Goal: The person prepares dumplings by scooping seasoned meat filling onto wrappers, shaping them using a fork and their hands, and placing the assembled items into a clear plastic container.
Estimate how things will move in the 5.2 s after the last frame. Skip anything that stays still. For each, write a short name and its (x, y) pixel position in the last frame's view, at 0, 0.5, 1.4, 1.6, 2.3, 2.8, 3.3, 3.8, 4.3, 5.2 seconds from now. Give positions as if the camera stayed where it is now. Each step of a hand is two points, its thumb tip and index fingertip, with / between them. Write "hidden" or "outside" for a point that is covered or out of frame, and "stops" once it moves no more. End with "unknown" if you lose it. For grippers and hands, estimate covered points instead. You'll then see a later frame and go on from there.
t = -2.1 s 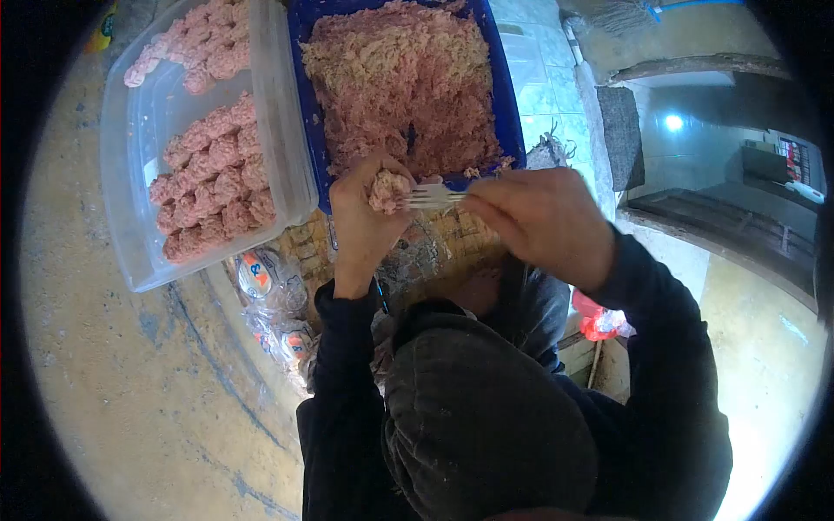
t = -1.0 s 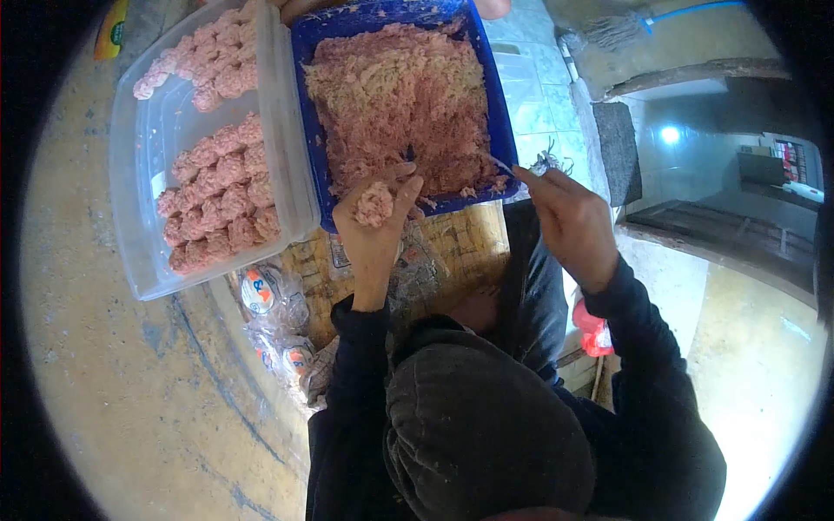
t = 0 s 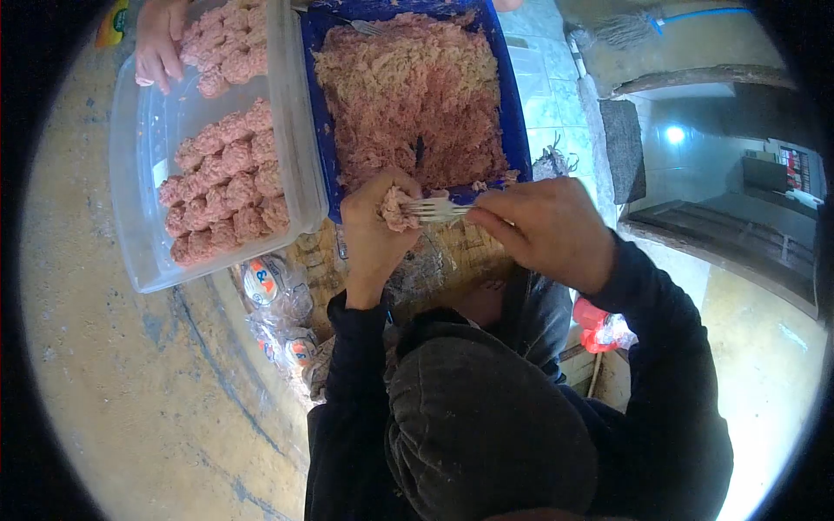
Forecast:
metal fork: (450, 210) (456, 205) (450, 221) (453, 212) (468, 210) (460, 213) (530, 186) (499, 230) (476, 220) (493, 222)
meat-filled dumpling: (399, 208) (404, 226) (403, 216) (393, 210) (412, 210) (414, 209) (376, 197) (426, 202) (410, 224) (434, 222)
left hand: (423, 212)/(412, 195) (451, 232)/(426, 217) (444, 235)/(427, 214) (432, 228)/(419, 208) (439, 182)/(432, 158) (443, 177)/(431, 153) (389, 171)/(394, 178) (469, 221)/(456, 193) (451, 237)/(437, 215) (485, 235)/(473, 212)
right hand: (482, 221)/(489, 212) (495, 218)/(500, 213) (495, 233)/(499, 220) (499, 224)/(502, 215) (505, 225)/(504, 223) (498, 226)/(494, 228) (571, 214)/(553, 186) (545, 247)/(543, 229) (521, 237)/(523, 225) (543, 228)/(545, 231)

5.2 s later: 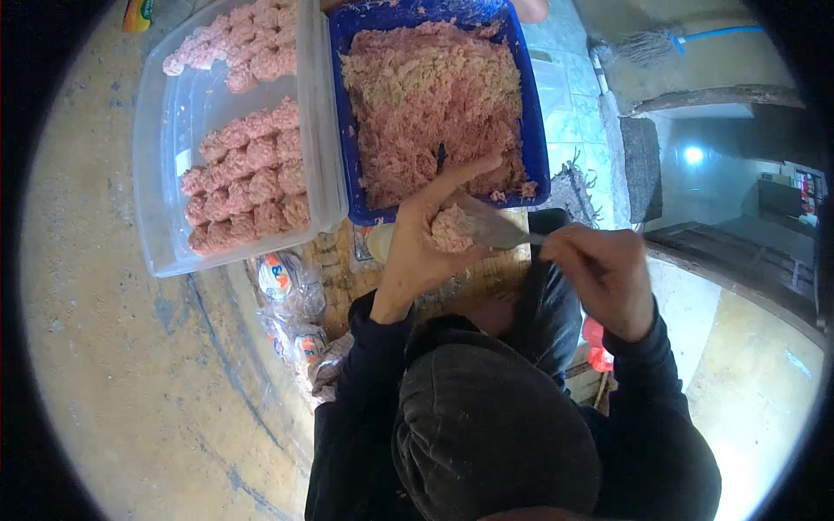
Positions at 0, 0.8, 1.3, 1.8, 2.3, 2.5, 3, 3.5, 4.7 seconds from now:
metal fork: (508, 233) (534, 227) (542, 230) (508, 253) (432, 186) hidden hidden hidden (462, 213)
meat-filled dumpling: (451, 229) (471, 222) (295, 264) (186, 146) (195, 155) stops
round dumpling wrapper with meat filling: (382, 242) (382, 242) (382, 242) (382, 242) (382, 242) (382, 242) (406, 241) (400, 241) (434, 197)
left hand: (500, 245)/(490, 222) (516, 235)/(495, 214) (317, 299)/(312, 227) (178, 170)/(196, 132) (173, 192)/(169, 138) (393, 349)/(410, 315) (416, 255)/(417, 242) (395, 265)/(396, 261) (393, 205)/(411, 178)
right hand: (557, 241)/(558, 244) (560, 247)/(559, 250) (568, 247)/(565, 247) (537, 266)/(534, 258) (454, 180)/(462, 178) (394, 159)/(405, 154) (397, 175)/(404, 169) (403, 176)/(409, 172) (494, 251)/(472, 204)

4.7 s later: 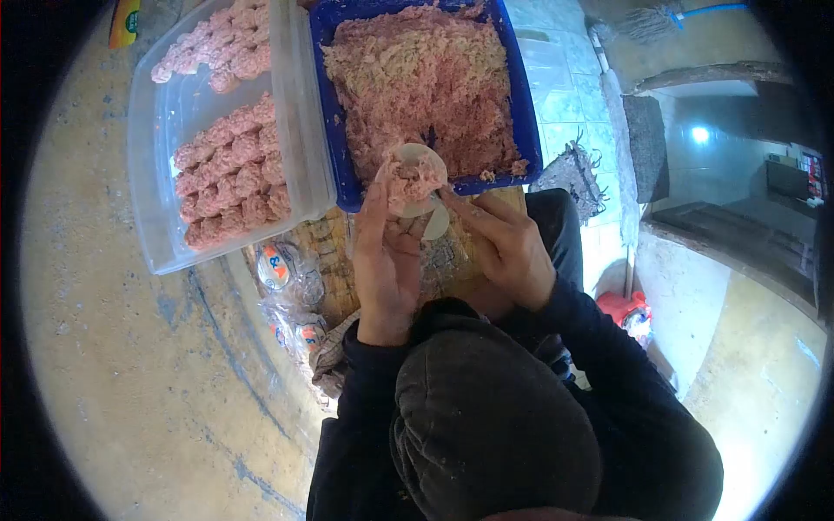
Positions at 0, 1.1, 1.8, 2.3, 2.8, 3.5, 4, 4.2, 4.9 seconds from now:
metal fork: (443, 193) (451, 215) (433, 222) (441, 191) (513, 122) (428, 193) (409, 204) (392, 154) (415, 185)
round dumpling wrapper with meat filling: (416, 178) (373, 190) (394, 213) (399, 202) (418, 174) (396, 203) (369, 210) (348, 228) (373, 184)
left hand: (371, 189)/(391, 161) (377, 192)/(362, 152) (364, 193)/(405, 169) (390, 176)/(413, 144) (427, 173)/(425, 138) (384, 175)/(407, 155) (356, 205)/(379, 164) (328, 219)/(343, 185) (354, 193)/(366, 172)
right hand: (480, 231)/(452, 183) (480, 236)/(479, 229) (459, 229)/(463, 221) (465, 216)/(467, 209) (532, 150)/(532, 148) (446, 197)/(464, 206) (439, 209)/(459, 217) (418, 160)/(432, 159) (436, 189)/(449, 192)

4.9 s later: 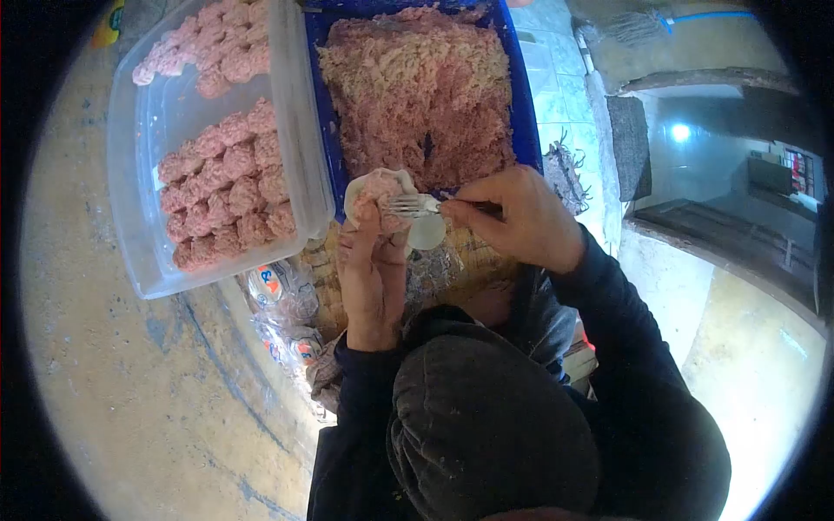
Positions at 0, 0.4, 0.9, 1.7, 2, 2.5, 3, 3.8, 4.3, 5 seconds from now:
metal fork: (427, 204) (438, 208) (457, 202) (440, 238) (483, 217) (446, 238) (459, 212) (442, 247) (449, 227) (460, 240)
round dumpling wrapper with meat filling: (380, 201) (387, 211) (379, 204) (408, 233) (390, 246) (399, 237) (365, 223) (394, 225) (405, 224) (400, 235)
left hand: (362, 211)/(372, 189) (389, 206)/(399, 194) (366, 205)/(375, 185) (445, 252)/(439, 215) (456, 263)/(440, 209) (436, 220)/(407, 211) (433, 233)/(414, 202) (463, 244)/(422, 183) (470, 266)/(468, 209) (442, 249)/(420, 227)
right hand: (451, 210)/(462, 211) (457, 212)/(475, 209) (484, 215)/(499, 219) (470, 250)/(477, 249) (507, 230)/(501, 233) (469, 249)/(464, 246) (490, 232)/(490, 232) (471, 263)/(472, 261) (474, 250)/(479, 251) (499, 246)/(509, 239)

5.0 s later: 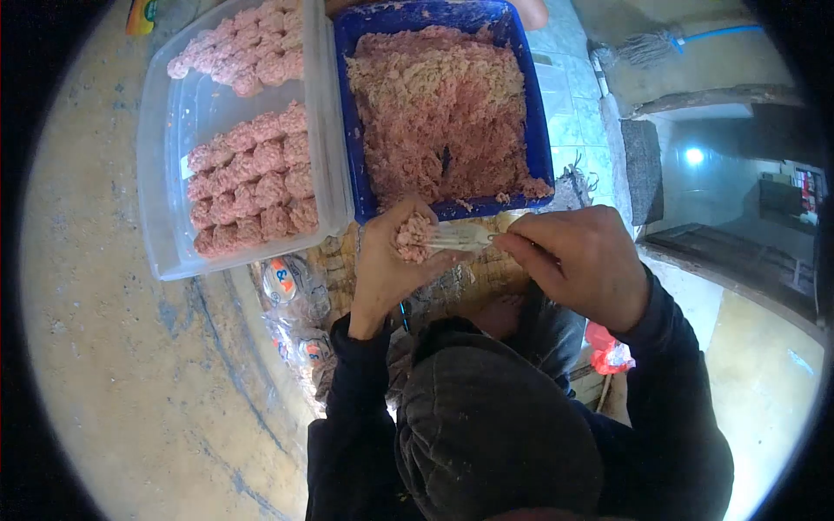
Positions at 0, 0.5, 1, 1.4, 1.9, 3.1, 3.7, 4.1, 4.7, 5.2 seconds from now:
metal fork: (472, 238) (478, 228) (451, 247) (479, 248) (462, 237) (479, 246) (468, 251) (470, 253) (493, 243) (550, 186)
round dumpling wrapper with meat filling: (416, 237) (419, 226) (424, 246) (418, 246) (428, 240) (437, 238) (435, 226) (432, 237) (443, 241) (416, 226)
left hand: (455, 252)/(434, 230) (461, 248)/(451, 198) (462, 263)/(444, 241) (464, 269)/(443, 250) (464, 256)/(447, 237) (470, 255)/(463, 212) (483, 243)/(476, 220) (466, 243)/(460, 226) (468, 234)/(460, 216) (466, 223)/(447, 186)
right hand: (507, 244)/(517, 239) (523, 240)/(509, 213) (505, 264)/(472, 240) (540, 264)/(504, 243) (517, 245)/(483, 227) (526, 256)/(502, 235) (523, 267)/(496, 242) (523, 268)/(495, 243) (539, 261)/(518, 240) (579, 229)/(565, 186)

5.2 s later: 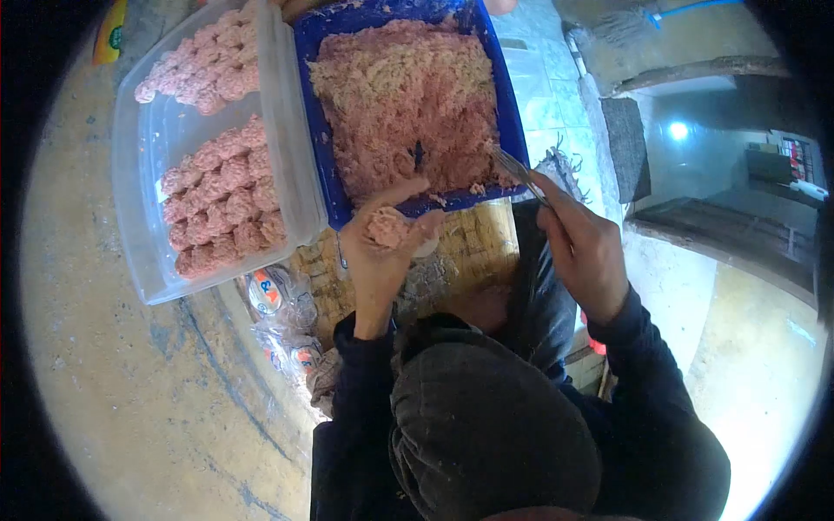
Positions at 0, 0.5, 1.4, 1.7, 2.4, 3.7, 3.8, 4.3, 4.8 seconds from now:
metal fork: (521, 175) (530, 222) (439, 242) (440, 255) (490, 232) (414, 260) (404, 249) (400, 235) (413, 242)
round dumpling wrapper with meat filling: (386, 228) (400, 226) (394, 236) (403, 253) (409, 251) (134, 234) (132, 213) (166, 268) (171, 270)
left hand: (436, 220)/(413, 184) (438, 230)/(421, 207) (439, 248)/(422, 231) (449, 279)/(429, 253) (453, 286)/(436, 229) (148, 267)/(128, 214) (135, 241)/(122, 208) (163, 284)/(167, 252) (166, 277)/(167, 258)
right hand: (555, 216)/(537, 173) (561, 244)/(552, 227) (480, 253)/(486, 241) (492, 253)/(496, 249) (526, 253)/(532, 242) (431, 268)/(426, 256) (419, 259)/(415, 246) (409, 244)/(410, 233) (425, 253)/(428, 242)

